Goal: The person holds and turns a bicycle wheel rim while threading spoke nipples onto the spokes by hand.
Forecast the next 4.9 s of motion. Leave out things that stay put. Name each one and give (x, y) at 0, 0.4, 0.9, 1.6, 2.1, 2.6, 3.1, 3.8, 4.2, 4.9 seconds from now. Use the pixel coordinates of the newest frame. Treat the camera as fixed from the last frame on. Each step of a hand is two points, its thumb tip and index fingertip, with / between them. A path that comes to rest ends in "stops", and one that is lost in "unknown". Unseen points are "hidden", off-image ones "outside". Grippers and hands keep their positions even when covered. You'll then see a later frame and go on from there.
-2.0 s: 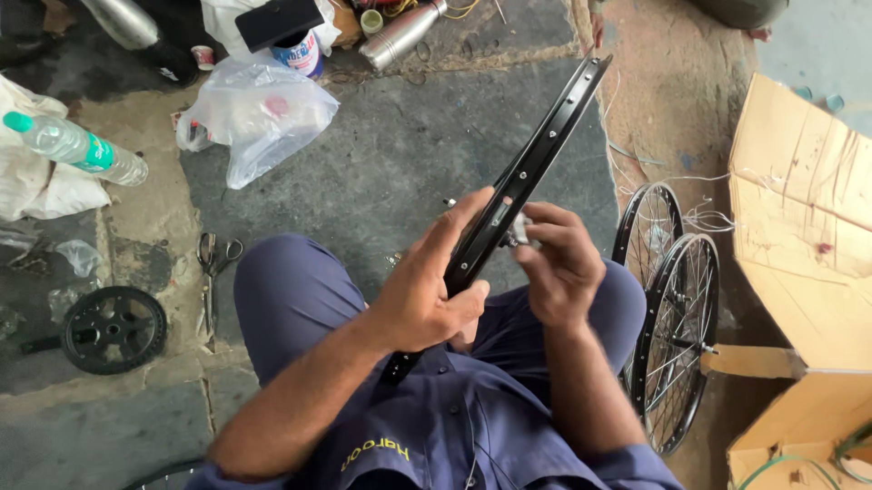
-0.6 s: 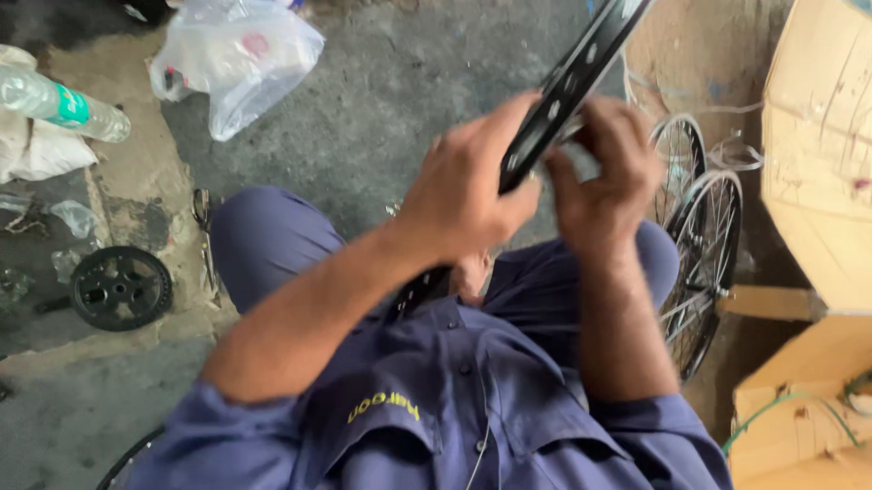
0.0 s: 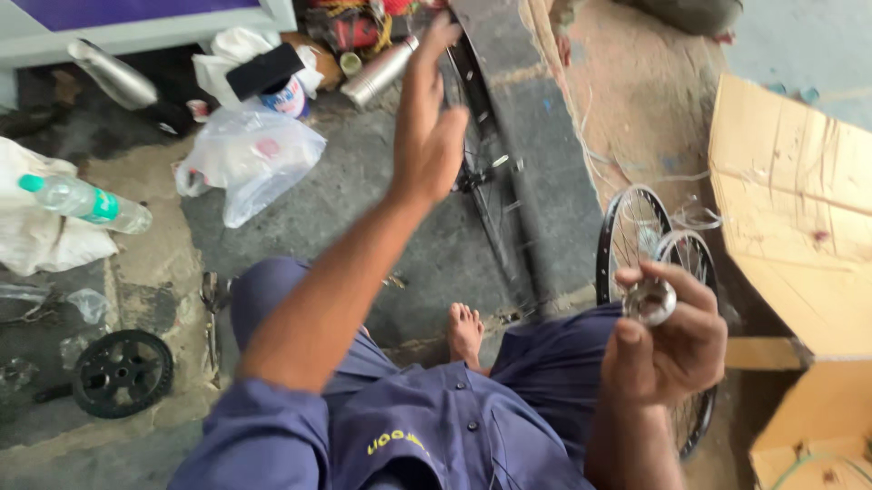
black spoked bicycle wheel: (490, 174) (478, 217) (472, 214) (442, 219) (447, 226) (458, 228) (457, 223) (454, 225) (459, 221) (446, 211)
round silver spoke wrench: (650, 301) (527, 234) hidden hidden hidden hidden hidden hidden hidden (484, 238)
left hand: (460, 117)/(440, 30) (449, 249)/(457, 167) (438, 296)/(437, 224) (458, 288)/(411, 190) (463, 287)/(414, 190) (469, 294)/(419, 200) (469, 295)/(424, 204) (460, 295)/(414, 202) (464, 295)/(424, 203) (440, 274)/(426, 179)
right hand: (631, 325)/(657, 306) (510, 250)/(530, 234) (478, 228)/(465, 214) (444, 236)/(462, 222) (434, 234)/(460, 208) (471, 246)/(451, 219) (438, 248)/(431, 220) (436, 226)/(461, 228) (471, 257)/(446, 229) (465, 250)/(483, 220)

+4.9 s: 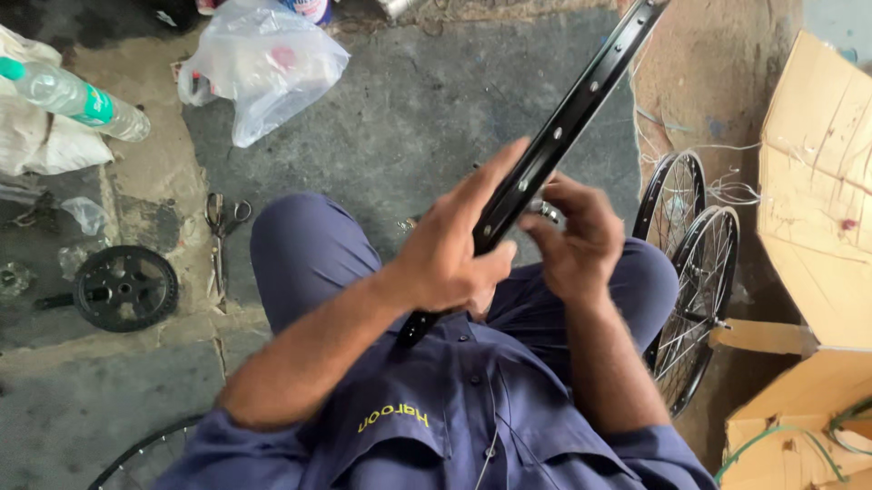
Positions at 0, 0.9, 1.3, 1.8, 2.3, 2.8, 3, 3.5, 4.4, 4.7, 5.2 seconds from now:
black spoked bicycle wheel: (529, 180) (529, 198) (530, 199) (531, 181) (525, 172) (507, 181) (507, 185) (523, 184) (535, 191) (540, 186) (533, 191)
left hand: (504, 250)/(515, 138) (524, 279)/(489, 170) (524, 284)/(488, 178) (523, 273)/(484, 161) (567, 209)/(545, 74) (484, 264)/(483, 156) (501, 270)/(484, 160) (518, 274)/(494, 160) (526, 291)/(479, 157) (539, 286)/(486, 156) (528, 291)/(480, 161)
right hand: (523, 223)/(551, 192) (532, 227)/(510, 184) (498, 229)/(503, 192) (509, 240)/(501, 198) (509, 230)/(516, 208) (509, 215)/(517, 198) (537, 204)/(522, 188) (493, 209)/(513, 182) (523, 230)/(537, 205) (504, 218)/(535, 166) (503, 206)/(513, 166)

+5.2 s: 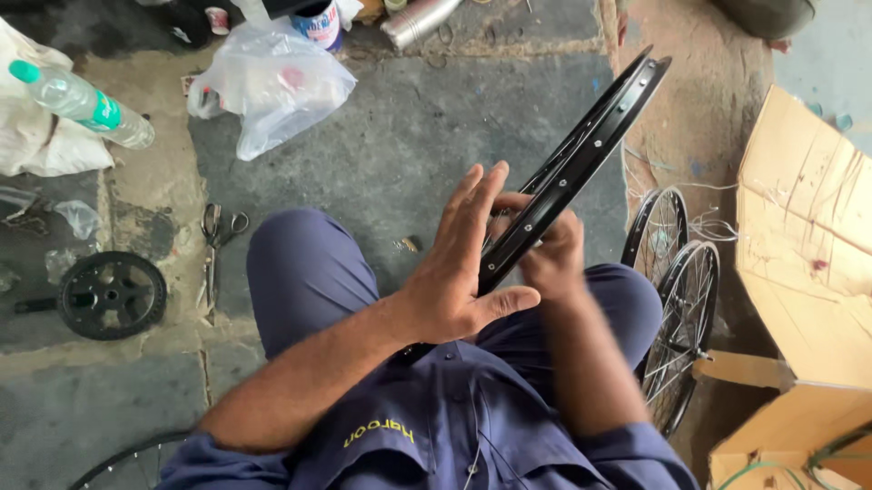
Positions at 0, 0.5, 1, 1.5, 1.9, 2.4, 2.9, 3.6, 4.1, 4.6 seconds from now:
left hand: (533, 303)/(492, 175) (536, 298)/(495, 174) (535, 285)/(508, 152) (510, 283)/(520, 178) (533, 294)/(527, 194) (538, 284)/(529, 185) (533, 280)/(524, 186) (534, 287)/(523, 188) (531, 285)/(513, 185) (535, 284)/(499, 171)
right hand: (507, 220)/(518, 182) (510, 226)/(543, 220) (501, 238)/(513, 205) (516, 246)/(535, 216) (507, 212)/(531, 217) (515, 210)/(531, 205) (524, 221)/(549, 221) (498, 226)/(499, 193) (520, 202)/(544, 212) (527, 251)/(519, 212)

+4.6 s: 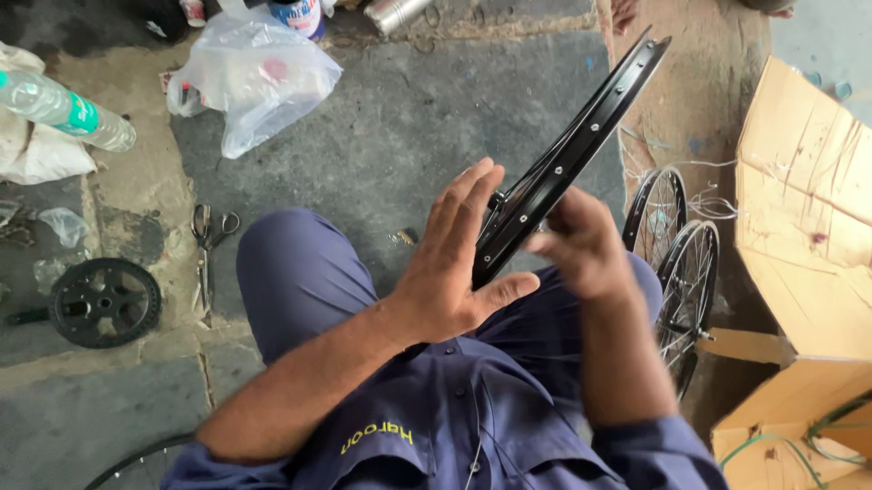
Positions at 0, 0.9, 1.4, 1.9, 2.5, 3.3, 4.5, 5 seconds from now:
black spoked bicycle wheel: (533, 204) (535, 202) (533, 208) (535, 209) (530, 213) (534, 201) (534, 205) (515, 218)
left hand: (532, 284)/(490, 170) (533, 283)/(491, 173) (529, 288)/(483, 178) (529, 292)/(486, 182) (537, 296)/(504, 173) (505, 283)/(508, 184) (515, 289)/(479, 177) (581, 189)/(572, 77)
right hand: (522, 249)/(513, 209) (506, 236)/(508, 202) (536, 224)/(523, 186) (517, 223)/(538, 217) (506, 228)/(527, 216) (533, 218)/(536, 188) (532, 244)/(539, 220) (498, 231)/(526, 217)

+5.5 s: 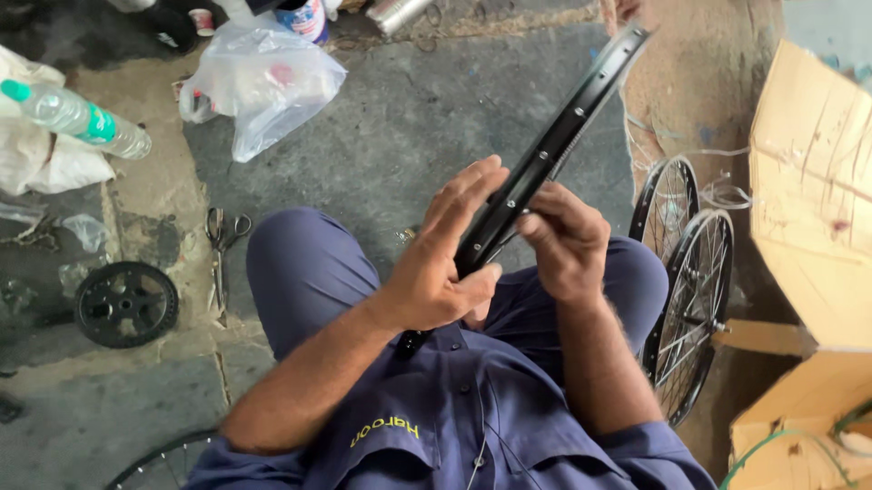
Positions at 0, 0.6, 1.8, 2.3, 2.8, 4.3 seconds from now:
black spoked bicycle wheel: (518, 197) (519, 202) (526, 203) (526, 197) (536, 187) (526, 200)
left hand: (491, 270)/(496, 170) (501, 274)/(477, 167) (518, 277)/(473, 169) (523, 285)/(475, 167) (530, 284)/(479, 169) (519, 291)/(469, 179)
right hand: (518, 212)/(518, 194) (514, 228)/(530, 209) (495, 202)/(530, 210) (515, 244)/(506, 208) (485, 208)/(484, 197) (525, 225)/(516, 204)

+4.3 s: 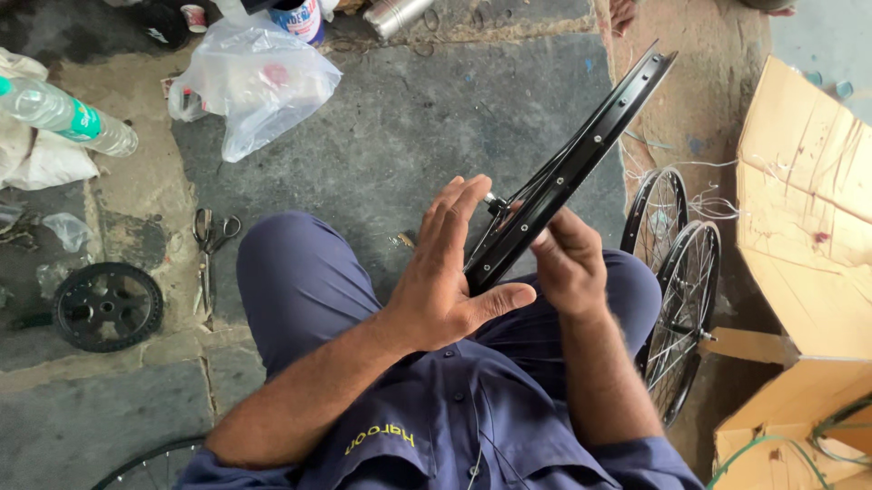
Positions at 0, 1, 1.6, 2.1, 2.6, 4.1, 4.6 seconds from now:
left hand: (526, 300)/(478, 185) (498, 267)/(505, 164) (522, 280)/(480, 159) (526, 286)/(487, 170) (522, 284)/(479, 174) (527, 283)/(488, 175) (523, 282)/(488, 177)
right hand: (531, 231)/(522, 209) (528, 228)/(539, 204) (507, 222)/(543, 195) (503, 241)/(524, 191) (494, 204)/(508, 179) (489, 223)/(493, 192) (517, 255)/(509, 213)

